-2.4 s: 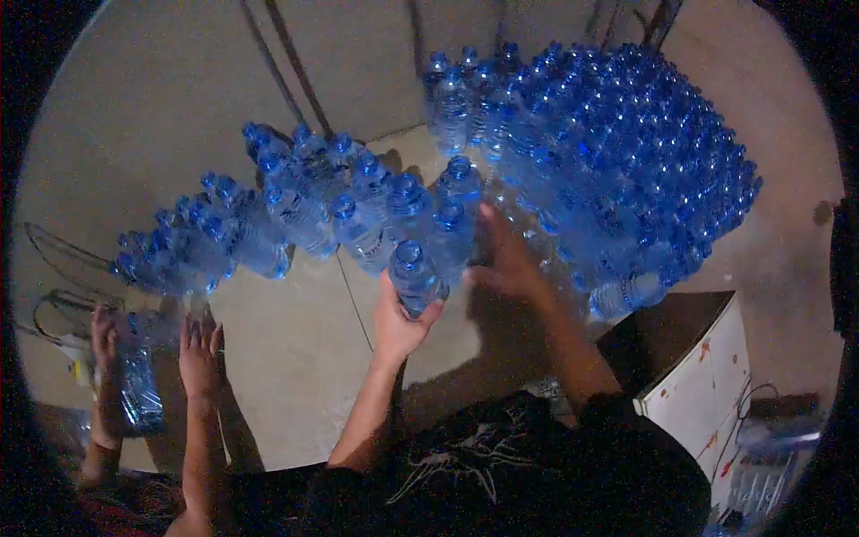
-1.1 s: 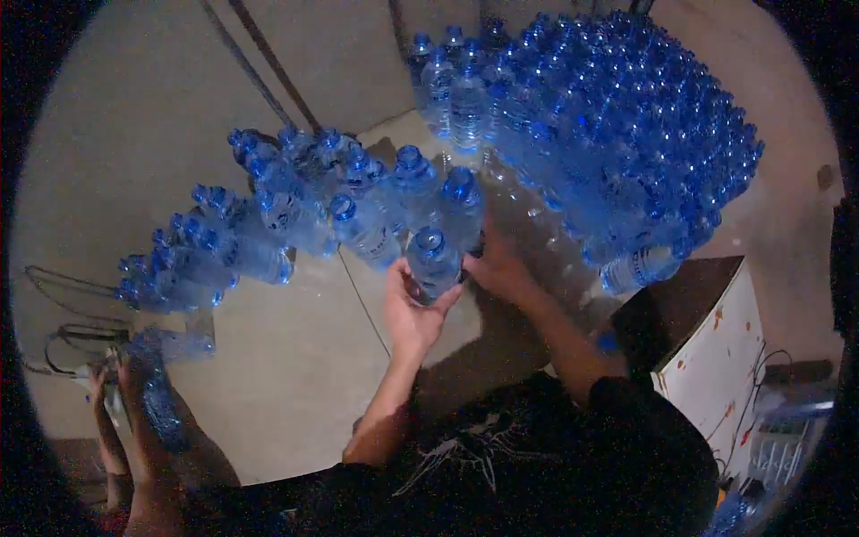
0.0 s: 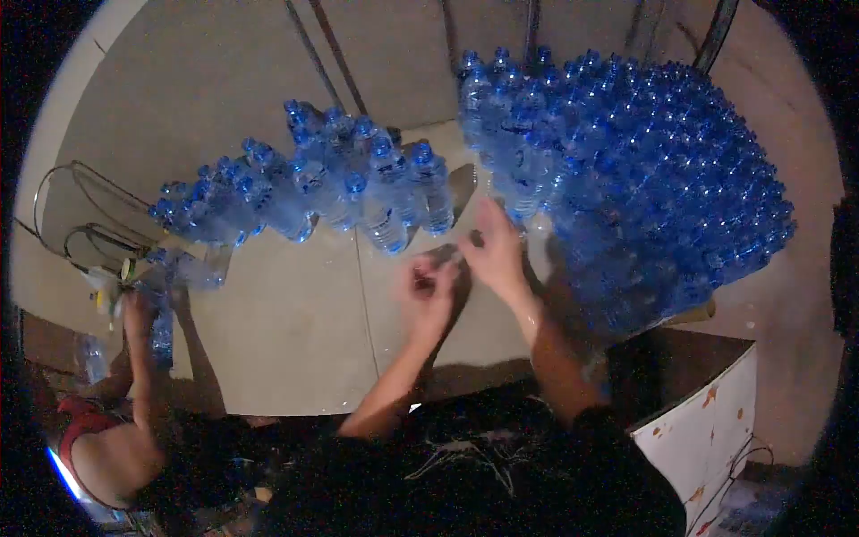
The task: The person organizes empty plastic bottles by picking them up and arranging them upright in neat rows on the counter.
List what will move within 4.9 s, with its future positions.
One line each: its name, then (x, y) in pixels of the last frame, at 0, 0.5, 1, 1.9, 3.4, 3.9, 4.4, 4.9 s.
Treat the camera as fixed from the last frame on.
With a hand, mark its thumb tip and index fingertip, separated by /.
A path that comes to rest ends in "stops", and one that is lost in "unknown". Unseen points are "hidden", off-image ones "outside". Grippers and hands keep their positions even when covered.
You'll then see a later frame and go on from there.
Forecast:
clear blue plastic bottle: (429, 188) (521, 230) (591, 260) hidden hidden hidden hidden hidden
clear blue plastic bottle: (377, 215) (407, 227) (548, 241) hidden hidden hidden hidden hidden
clear blue plastic bottle: (322, 195) (322, 195) (322, 195) (326, 192) (342, 165) (395, 166) (429, 123) (410, 116)
clear blue plastic bottle: hidden hidden hidden (268, 182) (268, 182) (333, 142) (436, 96) (435, 89)
left hand: (457, 266)/(426, 253) (416, 262)/(389, 235) (540, 283)/(524, 243) (344, 216)/(308, 205) (311, 183)/(289, 161) (349, 124)/(338, 110) (447, 45)/(437, 47) (334, 56)/(318, 45)
right hand: (460, 232)/(485, 198) (494, 258)/(543, 236) (561, 301)/(572, 290) (385, 214)/(414, 186) (420, 256)/(442, 222) (405, 203)/(429, 177) (430, 164)/(467, 138) (429, 152)/(454, 131)

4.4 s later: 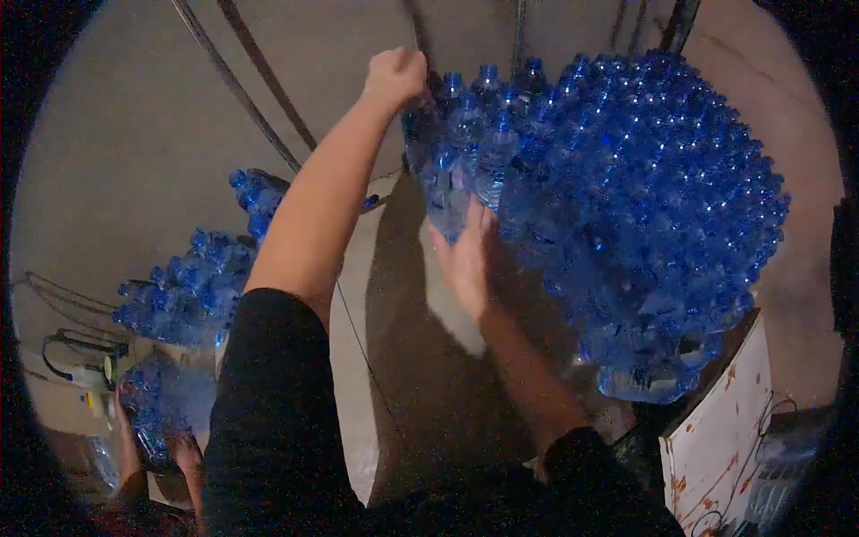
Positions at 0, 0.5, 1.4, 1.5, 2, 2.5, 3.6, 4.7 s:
clear blue plastic bottle: (450, 199) (405, 176) (445, 198) (440, 194) hidden hidden hidden hidden
clear blue plastic bottle: hidden (217, 289) (217, 289) (217, 289) (248, 235) (454, 193) hidden hidden
clear blue plastic bottle: hidden hidden (253, 198) (253, 198) (253, 198) (272, 207) (492, 259) hidden
clear blue plastic bottle: hidden hidden (258, 313) (258, 313) (258, 313) (258, 313) (258, 313) (510, 326)
clear blue plastic bottle: hidden hidden (255, 282) (255, 282) (255, 282) (255, 282) (255, 282) (552, 370)
left hand: (428, 66)/(413, 70) (288, 107)/(262, 92) (457, 236)/(430, 204) (464, 228)/(437, 201) (211, 257)/(195, 242) (253, 204)/(228, 191) (522, 259)/(485, 215) (503, 369)/(489, 322)
right hand: (435, 228)/(478, 191) (423, 205)/(452, 176) (449, 220)/(489, 189) (437, 245)/(471, 213) (272, 244)/(278, 194) (470, 232)/(517, 187) (493, 285)/(515, 273) (512, 391)/(559, 362)

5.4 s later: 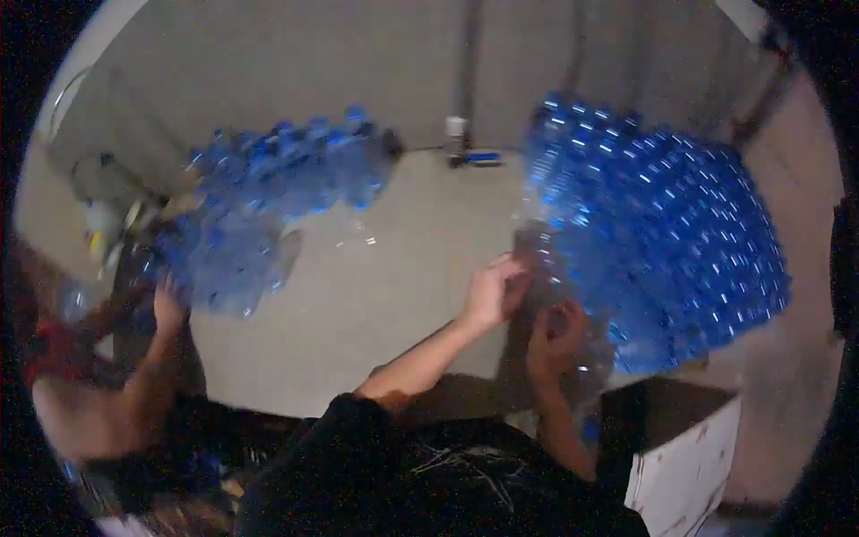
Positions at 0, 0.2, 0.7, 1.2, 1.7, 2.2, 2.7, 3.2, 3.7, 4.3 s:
clear blue plastic bottle: hidden (334, 166) (368, 188) (610, 321) (611, 308) hidden hidden hidden hidden hidden
clear blue plastic bottle: (368, 145) (368, 145) (394, 158) (626, 356) (625, 339) hidden hidden hidden hidden hidden
clear blue plastic bottle: hidden hidden hidden hidden hidden (300, 162) (369, 183) (585, 364) (574, 262) (528, 159)
clear blue plastic bottle: hidden hidden hidden hidden hidden (271, 158) (299, 149) (440, 146) (520, 126) (511, 118)
left hand: (521, 270)/(522, 253) (362, 204)/(326, 190) (379, 210)/(359, 190) (587, 340)/(595, 301) (595, 334)/(594, 309) (287, 174)/(249, 153) (315, 164)/(282, 135) (445, 132)/(413, 105) (530, 126)/(507, 101) (511, 158)/(506, 144)
right hand: (538, 309)/(561, 295) (427, 225)/(436, 192) (397, 194)/(414, 163) (599, 361)/(637, 361) (602, 372)/(632, 372) (356, 195)/(358, 152) (357, 209)/(385, 170) (554, 366)/(603, 348) (544, 275)/(586, 251) (511, 174)/(544, 162)

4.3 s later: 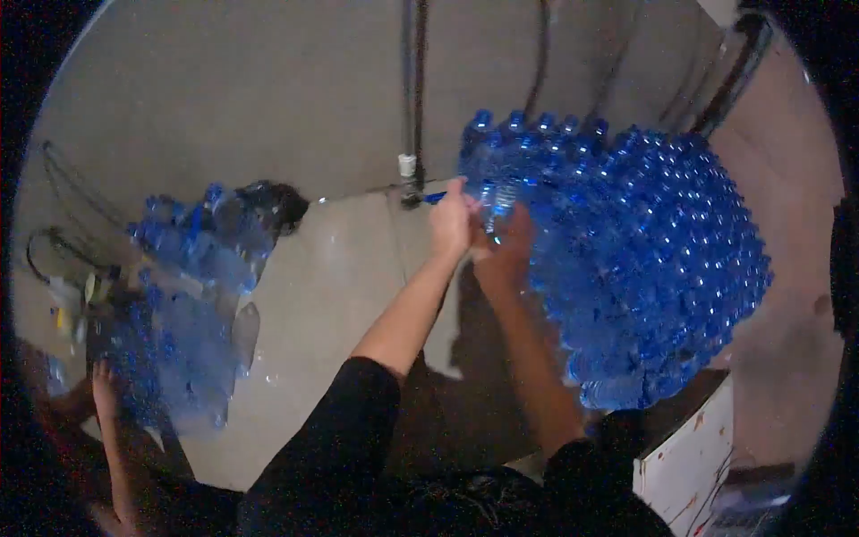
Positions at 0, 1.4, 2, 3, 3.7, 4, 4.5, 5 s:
clear blue plastic bottle: (499, 208) (471, 194) hidden hidden hidden hidden hidden hidden
clear blue plastic bottle: hidden hidden (203, 256) (488, 317) (517, 300) (508, 273) (482, 259) hidden
clear blue plastic bottle: hidden hidden hidden (207, 320) (230, 320) stops
left hand: (476, 200)/(469, 183) (269, 342)/(233, 296) (57, 269)/(34, 260) (207, 337)/(164, 313) (486, 259)/(465, 229) (488, 254)/(469, 220) (380, 386)/(379, 366) (283, 460)/(278, 446)
right hand: (480, 223)/(517, 204) (469, 250)/(519, 240) (258, 242)/(263, 200) (508, 277)/(541, 261) (531, 265)/(555, 255) (514, 232)/(540, 215) (507, 205)/(535, 197) (135, 252)/(128, 216)

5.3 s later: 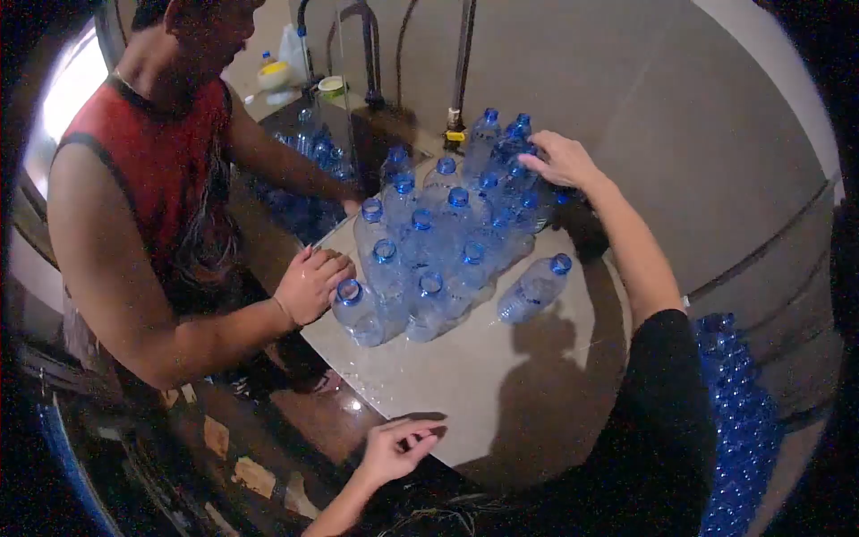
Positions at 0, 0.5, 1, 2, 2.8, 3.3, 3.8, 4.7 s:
pair of clear blue plastic bottles: (517, 164) (538, 152) (739, 288) (702, 427) hidden hidden hidden hidden
pair of clear blue plastic bottles: (483, 144) (483, 144) (483, 144) hidden (500, 157) (538, 103) (604, 237) (641, 473)
left hand: (433, 439)/(436, 424) (420, 425)/(420, 408) (542, 429)/(553, 413) (655, 417)/(666, 395) (474, 374)/(472, 365) (472, 377)/(467, 372) unknown
right hand: (523, 159)/(533, 143) (536, 106)/(552, 105) (800, 191)/(799, 222) (733, 419)/(743, 428) (477, 115)/(498, 110) (535, 35)/(561, 43) unknown

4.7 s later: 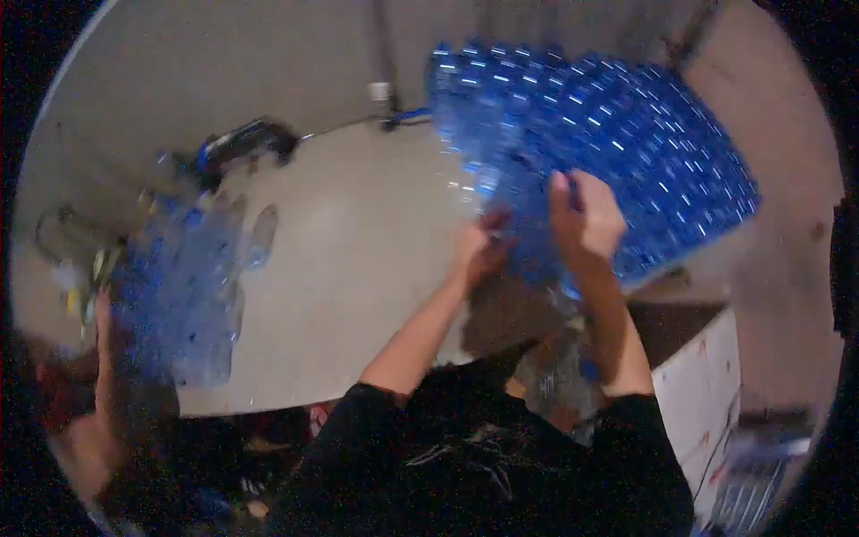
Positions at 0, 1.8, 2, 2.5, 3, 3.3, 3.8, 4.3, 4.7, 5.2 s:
clear blue plastic bottle: hidden (263, 144) (470, 316) (581, 286) (560, 316) hidden hidden hidden hidden hidden
left hand: (518, 243)/(507, 216) (287, 347)/(281, 328) (412, 349)/(401, 313) (545, 316)/(538, 288) (374, 399)/(370, 392) (263, 417)/(261, 413) (239, 402)/(238, 398) (269, 360)/(268, 360) (278, 350)/(278, 347) (250, 396)/(250, 392)
right hand: (558, 180)/(577, 175) outside (527, 220)/(555, 215) (603, 269)/(621, 248) (403, 351)/(404, 338) (283, 350)/(280, 337) (285, 323)/(282, 316) (325, 299)/(327, 292) (328, 290)/(331, 285) (254, 229)/(261, 221)

